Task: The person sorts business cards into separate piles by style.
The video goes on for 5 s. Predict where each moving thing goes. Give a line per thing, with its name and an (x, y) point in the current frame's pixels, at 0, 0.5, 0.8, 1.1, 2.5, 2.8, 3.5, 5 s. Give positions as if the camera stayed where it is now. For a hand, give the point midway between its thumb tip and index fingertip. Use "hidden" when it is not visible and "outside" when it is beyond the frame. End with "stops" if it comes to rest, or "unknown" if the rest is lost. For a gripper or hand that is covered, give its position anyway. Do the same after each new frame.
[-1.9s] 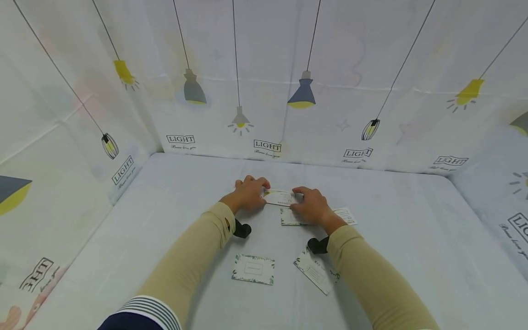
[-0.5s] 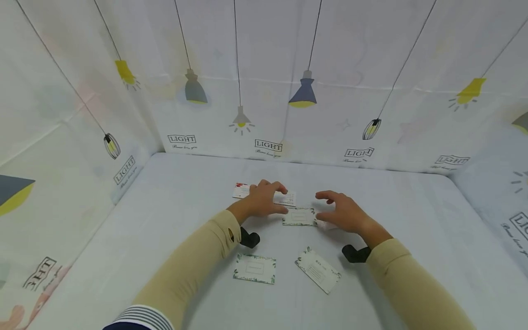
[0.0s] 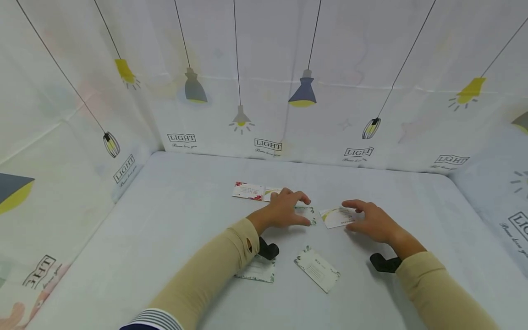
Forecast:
white business card with yellow curve: (337, 217) (337, 217) (337, 219) (335, 220) (335, 221) (333, 218) (310, 204) (279, 194)
left hand: (316, 212) (324, 219) (327, 220) (328, 219) (329, 218) (325, 215) (304, 202) (275, 194)
right hand: (348, 214) (350, 213) (350, 214) (348, 215) (347, 218) (345, 214) (331, 204) unknown

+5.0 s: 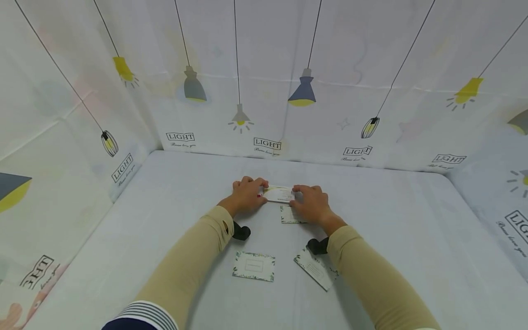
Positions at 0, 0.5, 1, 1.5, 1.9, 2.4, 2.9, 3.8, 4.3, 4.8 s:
green leaf-bordered business card: (290, 215) (290, 215) (290, 215) (290, 215) (290, 215) (299, 221) (309, 217) (319, 200) stops
left hand: (274, 193) (274, 193) (274, 193) (275, 191) (289, 202) (292, 216) (298, 211) (309, 198) stops

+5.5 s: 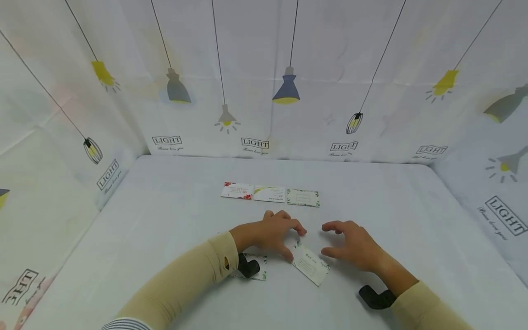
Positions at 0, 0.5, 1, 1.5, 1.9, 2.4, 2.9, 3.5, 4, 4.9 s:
white business card with leafy corners: (309, 263) (307, 255) (307, 242) (306, 219) (306, 204) (305, 196) stops
left hand: (305, 246) (300, 248) (298, 238) (297, 217) (299, 203) (298, 195) (298, 197) (298, 196) (293, 198) (241, 262)
right hand: (326, 237) (320, 249) (321, 242) (326, 220) (326, 205) (323, 196) (322, 198) (321, 198) (316, 195) (271, 255)

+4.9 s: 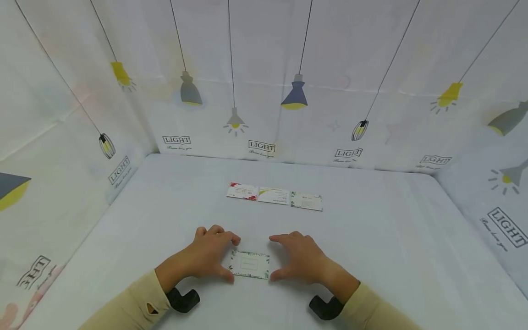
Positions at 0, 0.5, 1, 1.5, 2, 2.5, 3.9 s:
green leaf-bordered business card with center box: (250, 264) (251, 260) (263, 245) (282, 228) (295, 215) (305, 204) (306, 201)
left hand: (245, 260) (244, 257) (254, 242) (274, 225) (287, 212) (298, 202) (302, 198)
right hand: (275, 255) (269, 258) (282, 244) (301, 226) (314, 215) (323, 204) (325, 200)

